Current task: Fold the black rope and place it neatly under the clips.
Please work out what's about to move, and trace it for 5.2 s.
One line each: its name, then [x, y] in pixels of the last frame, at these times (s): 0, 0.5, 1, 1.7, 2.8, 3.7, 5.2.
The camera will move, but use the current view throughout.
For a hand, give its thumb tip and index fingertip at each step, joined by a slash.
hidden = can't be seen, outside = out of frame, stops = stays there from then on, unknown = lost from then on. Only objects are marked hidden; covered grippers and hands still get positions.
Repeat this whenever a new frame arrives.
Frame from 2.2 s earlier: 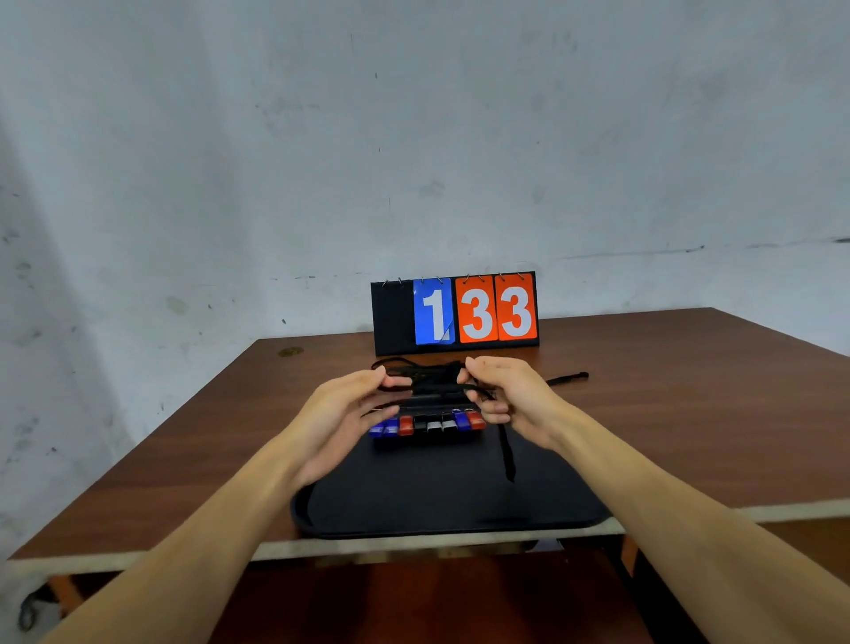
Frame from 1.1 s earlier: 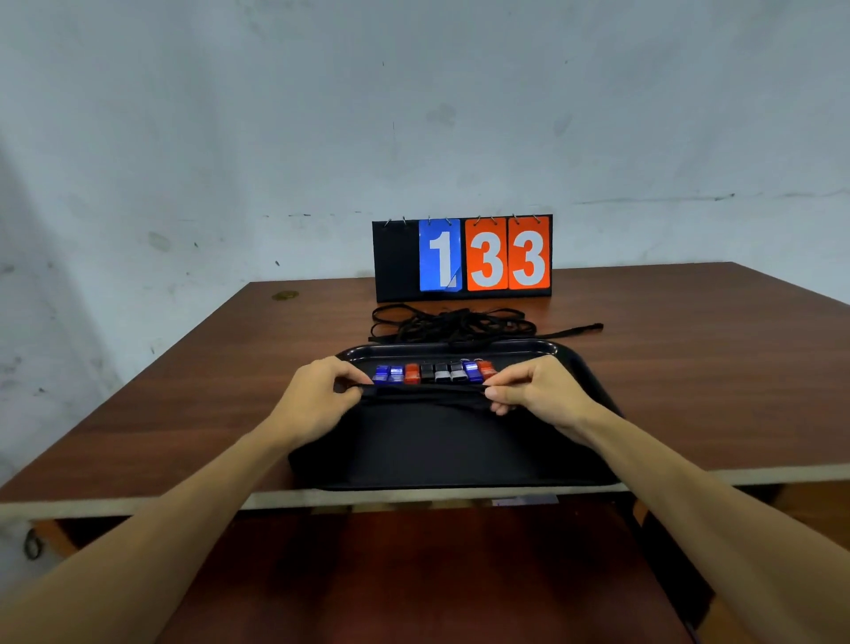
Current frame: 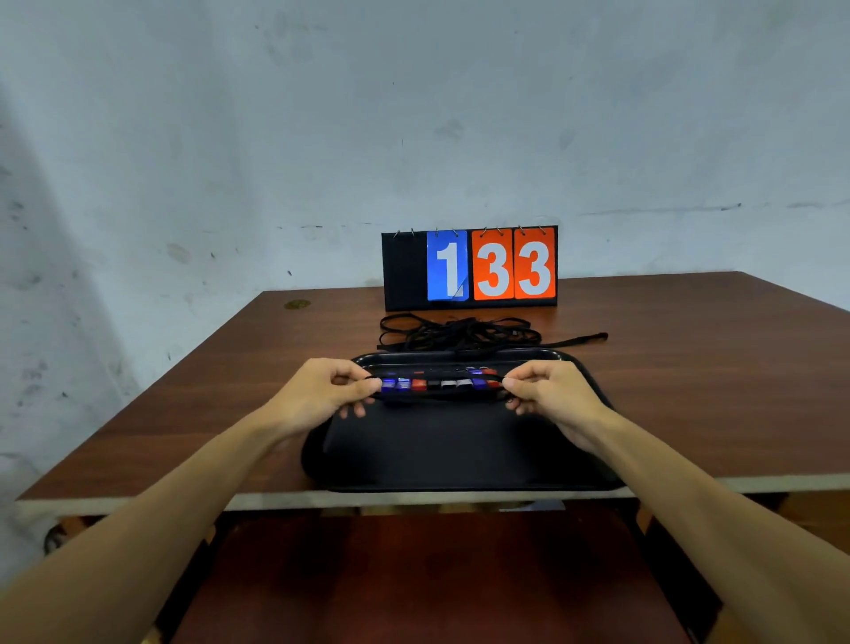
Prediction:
black rope: [440, 386] [439, 400] [435, 404] [436, 402] [432, 409] stops
black rope: hidden hidden hidden hidden hidden [527, 331] [463, 327]
left hand: [379, 382]/[378, 392] [383, 409]/[373, 419] [372, 406]/[372, 403] [375, 400]/[365, 404] [465, 333]/[470, 330] [503, 315]/[505, 316] [466, 235]/[475, 262]
right hand: [505, 384]/[503, 386] [506, 390]/[505, 390] [498, 400]/[496, 391] [498, 399]/[499, 397] [549, 343]/[540, 340] [580, 326]/[581, 332] [465, 294]/[422, 360]

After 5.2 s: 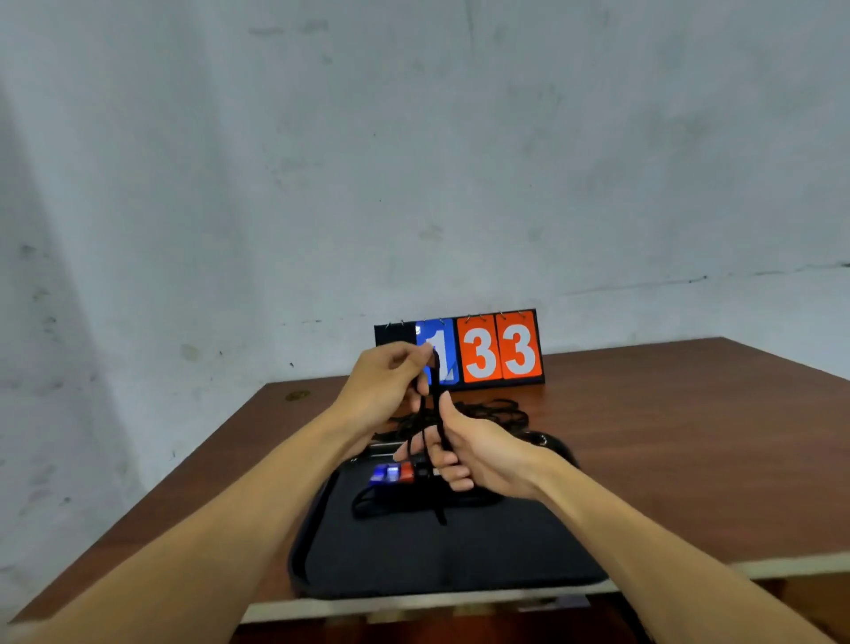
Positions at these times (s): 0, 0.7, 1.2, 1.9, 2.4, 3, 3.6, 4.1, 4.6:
black rope: [434, 422] [422, 475] [420, 486] [415, 485] [428, 490] [425, 489] [438, 490] stops
left hand: [429, 341]/[439, 363] [388, 449]/[393, 457] [365, 473]/[375, 469] [350, 479]/[357, 487] [362, 507]/[369, 506] [357, 502]/[360, 494] [343, 501]/[355, 465] [417, 435]/[437, 425] [426, 423]/[447, 415]
right hand: [433, 392]/[399, 456] [450, 446]/[453, 488] [467, 485]/[471, 491] [476, 494]/[466, 488] [494, 502]/[493, 500] [491, 497]/[491, 494] [501, 468]/[504, 464] [499, 431]/[495, 417] [475, 429]/[472, 424]

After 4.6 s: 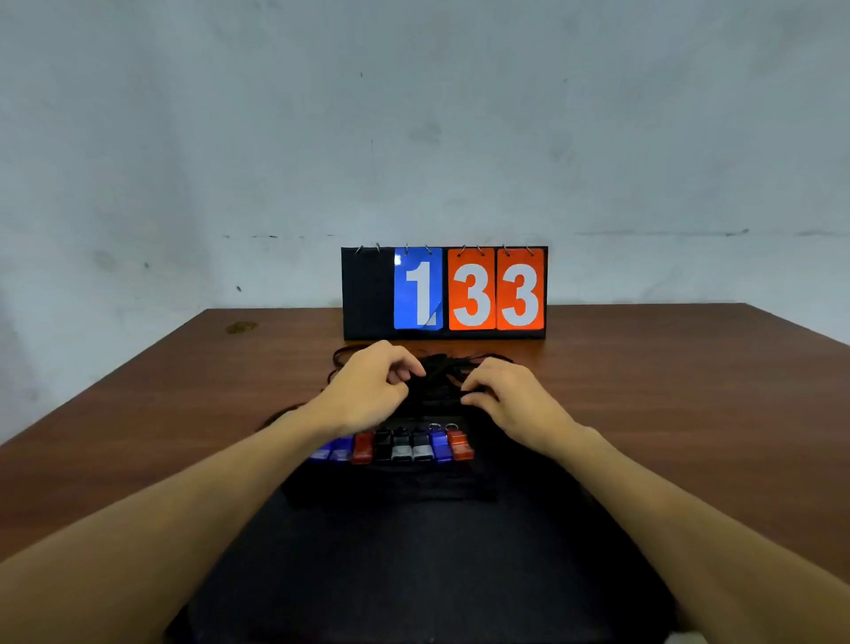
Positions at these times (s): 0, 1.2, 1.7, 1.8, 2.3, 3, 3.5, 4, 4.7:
black rope: [438, 378] [608, 329] [656, 364] [649, 352] [620, 474] [555, 554] [558, 529] [425, 493] [295, 523]
left hand: [397, 383]/[426, 375] [557, 377]/[549, 359] [588, 386]/[556, 304] [611, 399]/[591, 359] [536, 395]/[529, 399] [531, 581]/[551, 540] [549, 478]/[553, 471] [348, 303]/[361, 308] [321, 413]/[322, 407]
right hand: [462, 395]/[458, 388] [635, 228]/[619, 216] [646, 222]/[629, 205] [643, 207]/[631, 189] [617, 337]/[600, 334] [549, 476]/[538, 481] [548, 424]/[529, 440] [412, 379]/[375, 462] [331, 381]/[349, 440]

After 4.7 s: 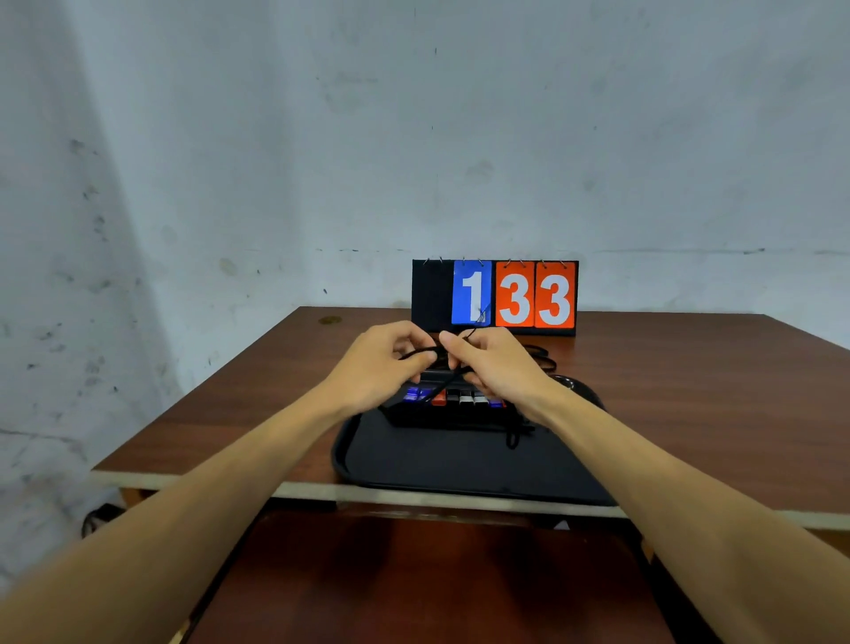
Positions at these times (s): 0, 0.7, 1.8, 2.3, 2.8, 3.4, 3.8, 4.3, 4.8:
black rope: [441, 382] [451, 386] [458, 406] [457, 414] [451, 417] [457, 427] stops
left hand: [435, 350]/[434, 349] [408, 367]/[421, 365] [401, 404]/[411, 400] [398, 409]/[402, 402] [387, 407]/[398, 407] [405, 382]/[413, 378] [460, 350]/[468, 355] [477, 346]/[483, 352] [492, 346]/[494, 350]
right hand: [442, 331]/[451, 365] [493, 358]/[489, 383] [516, 414]/[506, 407] [515, 414]/[508, 407] [505, 419]/[500, 412] [523, 392]/[517, 385] [528, 362]/[520, 359] [501, 355]/[498, 356] [511, 364]/[508, 360]

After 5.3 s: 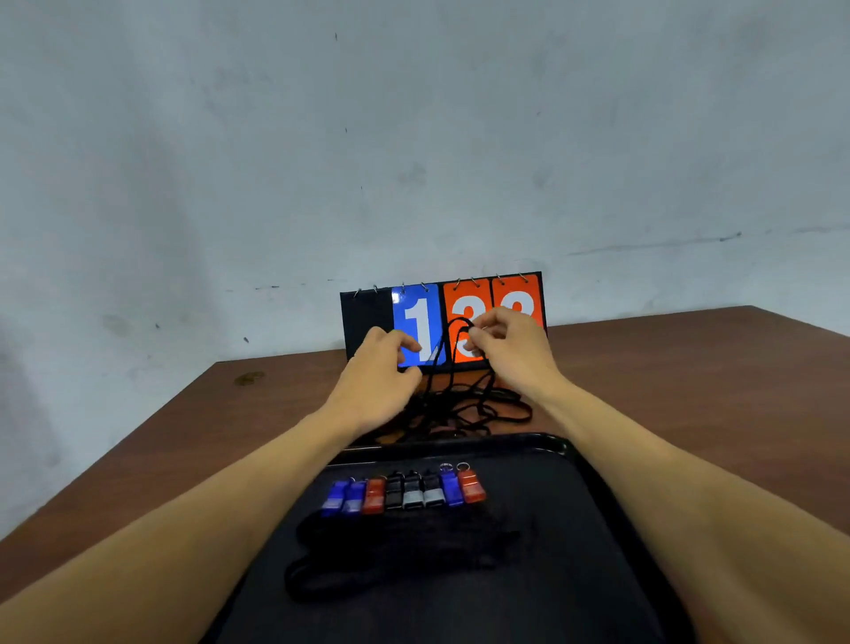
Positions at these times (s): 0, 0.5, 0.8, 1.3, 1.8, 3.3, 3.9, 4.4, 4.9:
black rope: [449, 365] [446, 337] [452, 321] [450, 298] [468, 402] [439, 366] [456, 364] [428, 371] [425, 390]
left hand: [414, 364]/[421, 345] [455, 303]/[454, 323] [437, 338]/[434, 351] [406, 318]/[409, 329] [425, 407]/[433, 415] [386, 246]/[394, 248] [336, 307]/[340, 308] [275, 339]/[283, 336] [371, 331]/[376, 334]
right hand: [474, 327]/[470, 325] [472, 259]/[463, 257] [502, 276]/[491, 275] [508, 294]/[500, 285] [503, 381]/[512, 400] [415, 310]/[403, 339] [456, 346]/[456, 364] [469, 356]/[474, 367] [438, 382]/[438, 378]

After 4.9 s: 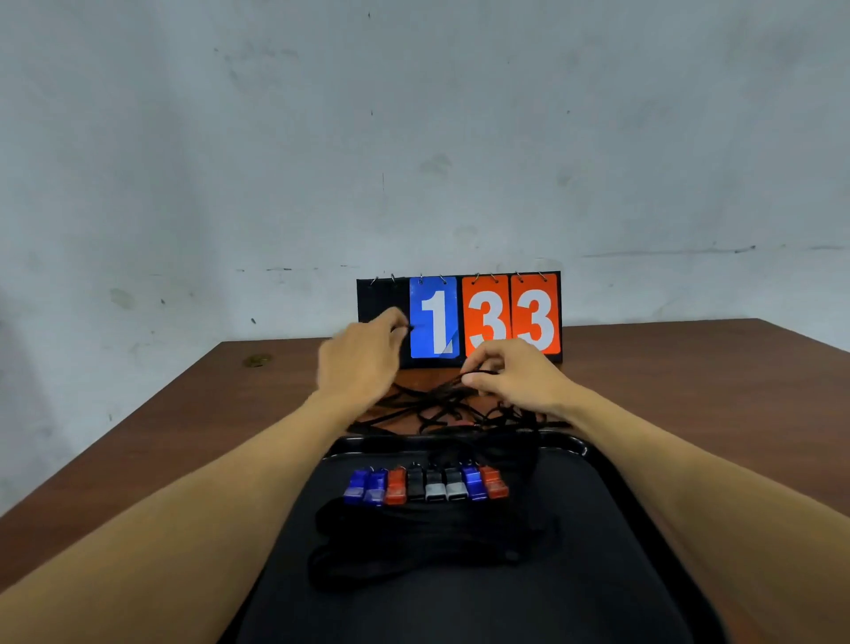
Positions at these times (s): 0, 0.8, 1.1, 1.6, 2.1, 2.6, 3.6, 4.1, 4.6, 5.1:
black rope: [449, 384] [438, 378] [432, 376] [442, 372] [438, 392] [436, 385] [404, 430] [417, 444] [436, 492] [421, 572]
left hand: [398, 321]/[402, 324] [406, 342]/[409, 358] [376, 334]/[375, 345] [349, 341]/[344, 348] [339, 323]/[340, 333] [426, 321]/[427, 335] [397, 338]/[406, 347] [398, 445]/[372, 490] [377, 513]/[366, 563] [332, 579]/[347, 573]
right hand: [462, 376]/[462, 372] [449, 387]/[447, 375] [460, 368]/[465, 387] [514, 344]/[512, 366] [523, 371]/[528, 381] [442, 289]/[438, 313] [432, 365]/[426, 383] [487, 409]/[477, 395] [531, 479]/[510, 461] [513, 581]/[504, 574]

